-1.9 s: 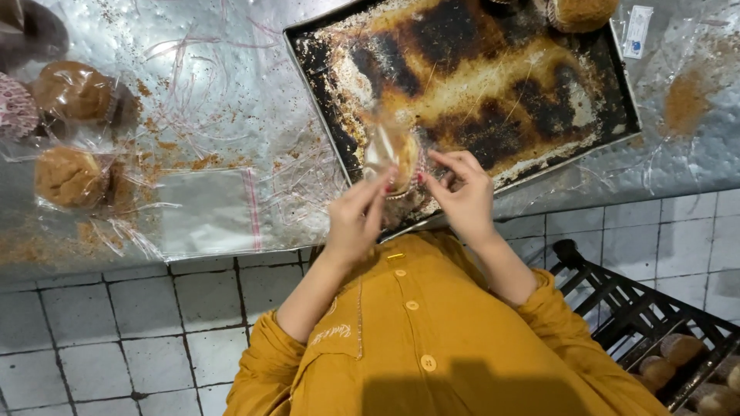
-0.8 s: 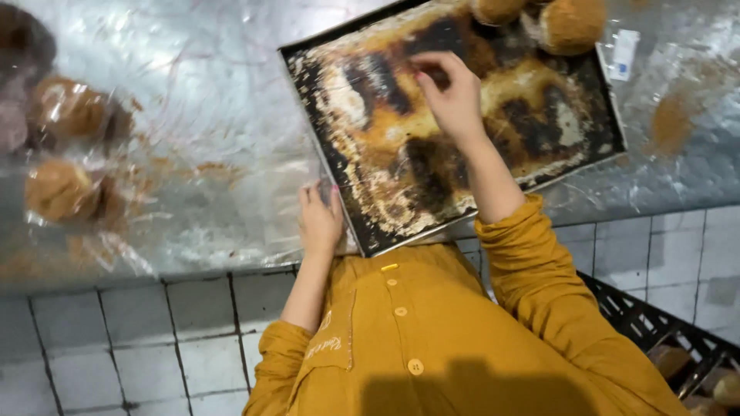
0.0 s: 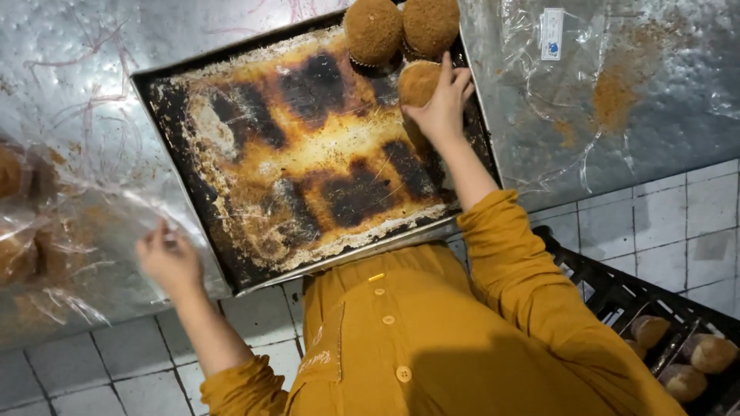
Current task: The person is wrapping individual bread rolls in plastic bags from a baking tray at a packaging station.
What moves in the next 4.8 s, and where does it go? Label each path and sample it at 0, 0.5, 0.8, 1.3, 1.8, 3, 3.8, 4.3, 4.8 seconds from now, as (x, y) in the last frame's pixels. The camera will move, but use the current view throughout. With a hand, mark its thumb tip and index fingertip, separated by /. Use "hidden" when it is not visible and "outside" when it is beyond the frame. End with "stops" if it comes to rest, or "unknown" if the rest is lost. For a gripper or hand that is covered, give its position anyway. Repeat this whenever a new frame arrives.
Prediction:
bread roll in paper cup: (422, 86) (372, 134) (375, 175) (348, 216) (309, 197) hidden hidden hidden hidden
bread roll in paper cup: (430, 23) (430, 23) (430, 23) (430, 23) (430, 23) (352, 138) (325, 187) (185, 183) hidden
bread roll in paper cup: (372, 30) (372, 30) (372, 30) (372, 30) (372, 30) (372, 30) (372, 30) (372, 30) (342, 40)
clear plastic bag: (127, 214) (269, 201) (323, 200) (315, 142) (295, 182) hidden hidden hidden hidden
clear plastic bag: hidden hidden hidden hidden hidden (309, 170) (313, 158) (147, 181) hidden
clear plastic bag: hidden hidden hidden hidden hidden hidden hidden (320, 204) (321, 178)
left hand: (175, 231)/(164, 218) (274, 206)/(272, 192) (316, 182)/(314, 175) (321, 208)/(327, 194) (296, 202)/(299, 186) (287, 147)/(293, 142) (306, 205)/(309, 189) (82, 182)/(72, 169) (362, 176)/(353, 173)
right hand: (401, 105)/(446, 52) (375, 157)/(388, 98) (379, 175)/(385, 145) (355, 254)/(363, 184) (349, 197)/(352, 181) (350, 145)/(353, 102) (329, 219)/(344, 170) (379, 148)/(379, 136) (345, 23)/(387, 39)

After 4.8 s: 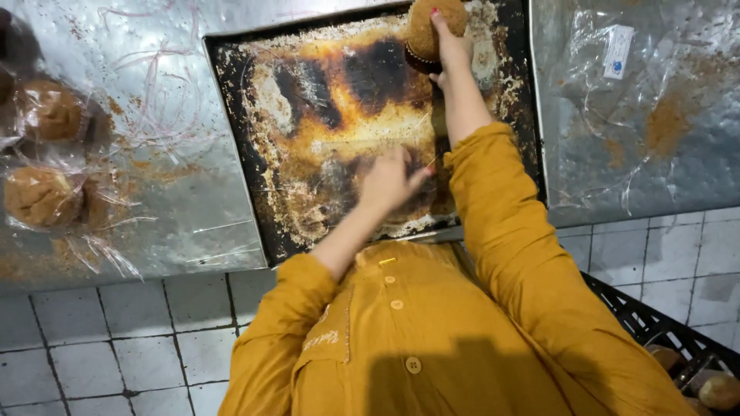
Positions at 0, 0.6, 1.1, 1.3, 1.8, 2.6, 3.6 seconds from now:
bread roll in paper cup: (434, 28) (435, 113) (385, 236) (387, 232) (381, 232) (359, 204) hidden
clear plastic bag: (387, 162) (375, 139) (360, 160) (358, 153) (354, 154) (352, 214) hidden
left hand: (425, 166)/(415, 162) (386, 166)/(385, 158) (364, 192)/(377, 197) (350, 196)/(353, 201) (342, 199)/(348, 190) (328, 201)/(335, 186) (251, 196)/(242, 194)
right hand: (436, 11)/(466, 34) (453, 92)/(447, 90) (399, 274)/(378, 199) (392, 288)/(380, 197) (377, 282)/(375, 199) (397, 192)/(389, 182) (540, 156)/(539, 172)

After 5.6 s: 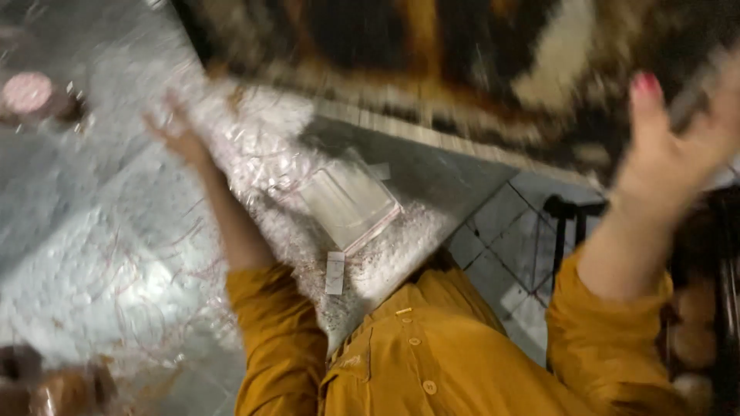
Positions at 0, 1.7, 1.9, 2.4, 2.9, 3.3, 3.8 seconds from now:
scorched baking tray: (462, 58) (321, 205) (358, 197) (400, 143) (384, 132) hidden hidden
dark baking tray of rolls: hidden hidden hidden (401, 160) (364, 192) (331, 229) (353, 225)
bread roll in paper cup: hidden hidden hidden hidden (392, 278) (321, 336) (324, 332)
bread roll in paper cup: hidden hidden hidden (429, 184) (360, 238) (299, 292) (300, 283)
bread roll in paper cup: hidden hidden hidden (393, 148) (318, 204) (252, 257) (256, 249)
bread roll in paper cup: hidden hidden hidden (348, 112) (277, 163) (207, 214) (213, 215)
bread roll in paper cup: hidden hidden hidden hidden (398, 189) (340, 237) (342, 231)
bread roll in paper cup: hidden hidden hidden hidden (423, 231) (366, 282) (367, 277)
left hand: (172, 101)/(153, 96) (306, 333)/(308, 343) (370, 296)/(392, 288) (391, 182)/(383, 169) (321, 239)/(300, 227) (254, 297)/(243, 281) (258, 299)/(246, 273)
right hand: (639, 75)/(714, 40) (366, 321)/(374, 281) (369, 327)/(369, 313) (470, 221)/(456, 204) (458, 289)/(465, 281) (430, 272)/(444, 266) (432, 267)/(447, 258)

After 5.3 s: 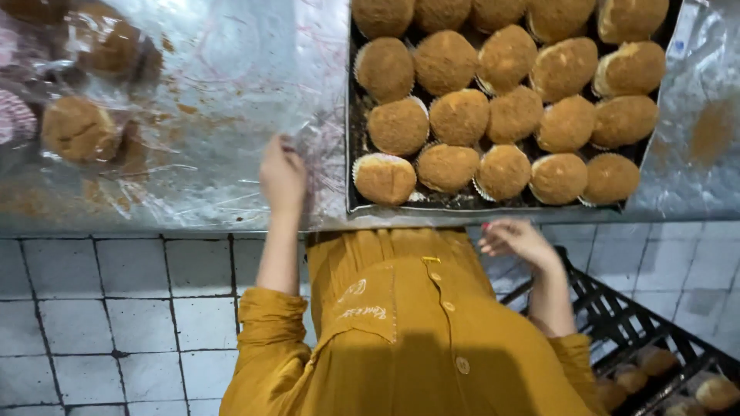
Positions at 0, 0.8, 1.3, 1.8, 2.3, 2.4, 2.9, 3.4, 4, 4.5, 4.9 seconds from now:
bread roll in paper cup: (385, 179) (398, 173) (469, 168) (466, 125) hidden hidden hidden hidden hidden hidden hidden
bread roll in paper cup: (398, 125) (398, 125) (398, 125) (398, 125) (397, 130) (398, 133) (427, 160) (474, 159) (447, 143) hidden hidden
bread roll in paper cup: (385, 69) (385, 69) (385, 69) (385, 69) (385, 69) (385, 69) (385, 69) (385, 69) (385, 69) (384, 71) (374, 101)
clear plastic bag: (303, 144) (335, 163) (442, 84) (453, 97) hidden hidden hidden hidden hidden hidden hidden
clear plastic bag: hidden hidden hidden hidden hidden (124, 37) (378, 89) (468, 92) (441, 139) hidden hidden
left hand: (289, 151)/(292, 145) (329, 162)/(325, 151) (424, 142)/(433, 131) (438, 149)/(449, 135) (90, 1)/(90, 1) (120, 12)/(120, 8) (375, 131)/(379, 124) (431, 150)/(447, 129) (400, 121)/(408, 120) (288, 114)/(261, 96) (306, 165)/(298, 147)
right hand: (488, 223)/(484, 228) (396, 197)/(406, 166) (477, 195)/(476, 147) (471, 144)/(492, 112) (392, 132)/(413, 102) (388, 140)/(415, 103) (429, 178)/(425, 139) (472, 172)/(482, 134) (481, 135)/(482, 122) (384, 60)/(408, 26) (376, 119)/(385, 70)

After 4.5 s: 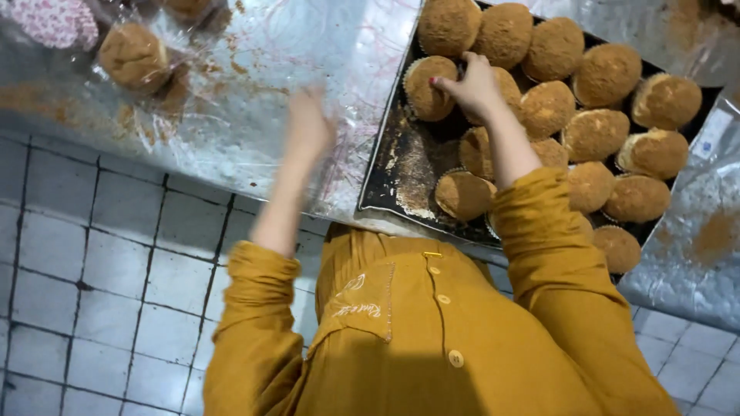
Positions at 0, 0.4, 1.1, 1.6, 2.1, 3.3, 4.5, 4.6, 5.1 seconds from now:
bread roll in paper cup: (430, 88) (413, 112) (429, 204) (492, 177) (474, 175) hidden hidden hidden hidden
bread roll in paper cup: (449, 24) (449, 24) (449, 24) (449, 24) (449, 24) (444, 40) (495, 195) (489, 186) (484, 146)
clear plastic bag: hidden (349, 140) (420, 123) (490, 118) (474, 156) hidden hidden hidden hidden
clear plastic bag: hidden hidden hidden hidden hidden (375, 138) (511, 148) (500, 151) (480, 141)
left hand: (330, 101)/(310, 77) (331, 153)/(328, 134) (412, 157)/(415, 161) (468, 187)/(479, 177) (442, 153)/(448, 144) (316, 137)/(320, 131) (467, 185)/(483, 173) (461, 171)/(477, 155) (446, 154)/(454, 139)
right hand: (433, 78)/(463, 54) (410, 129)/(432, 87) (441, 213)/(432, 177) (474, 200)/(505, 166) (525, 178)/(511, 171) (444, 14)/(462, 34) (494, 205)/(513, 180) (501, 204)/(506, 176) (505, 181)/(508, 154)

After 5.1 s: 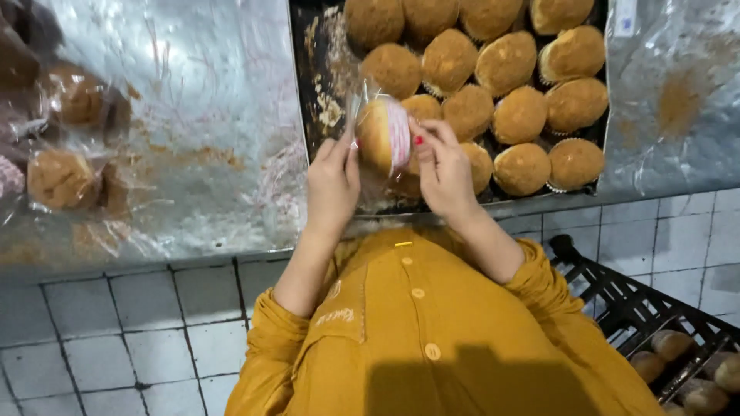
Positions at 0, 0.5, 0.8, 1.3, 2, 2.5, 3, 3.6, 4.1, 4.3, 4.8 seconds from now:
bread roll in paper cup: (383, 136) (280, 139) hidden hidden hidden hidden hidden hidden hidden hidden hidden
bread roll in paper cup: (421, 112) (421, 112) (409, 129) (412, 166) (425, 172) (409, 194) (411, 159) (304, 151) hidden hidden hidden
bread roll in paper cup: (407, 181) (407, 181) (407, 181) (407, 181) (407, 181) (407, 181) (407, 181) (407, 181) (386, 202) (386, 195) (405, 204)
clear plastic bag: (379, 133) (258, 136) hidden hidden hidden hidden hidden hidden hidden hidden hidden
clear plastic bag: hidden hidden hidden (367, 138) (420, 126) (407, 132) (408, 150) (290, 155) hidden hidden hidden
clear plastic bag: hidden hidden hidden hidden hidden hidden hidden hidden hidden (261, 151) (386, 133)
left hand: (355, 158)/(355, 142) (206, 108)/(216, 117) (40, 48)/(7, 53) (355, 150)/(356, 139) (392, 181)/(403, 171) (377, 157)/(383, 147) (386, 169)/(397, 152) (235, 136)/(248, 145) (147, 139)/(88, 132) (237, 155)/(222, 142) (372, 164)/(379, 151)
right hand: (420, 159)/(410, 133) (427, 122)/(437, 105) (407, 136)/(425, 99) (410, 184)/(405, 129) (414, 197)/(445, 154) (414, 194)/(410, 165) (437, 167)/(428, 151) (431, 158)/(437, 133) (392, 192)/(404, 166) (398, 191)/(404, 169) (427, 223)/(412, 172)

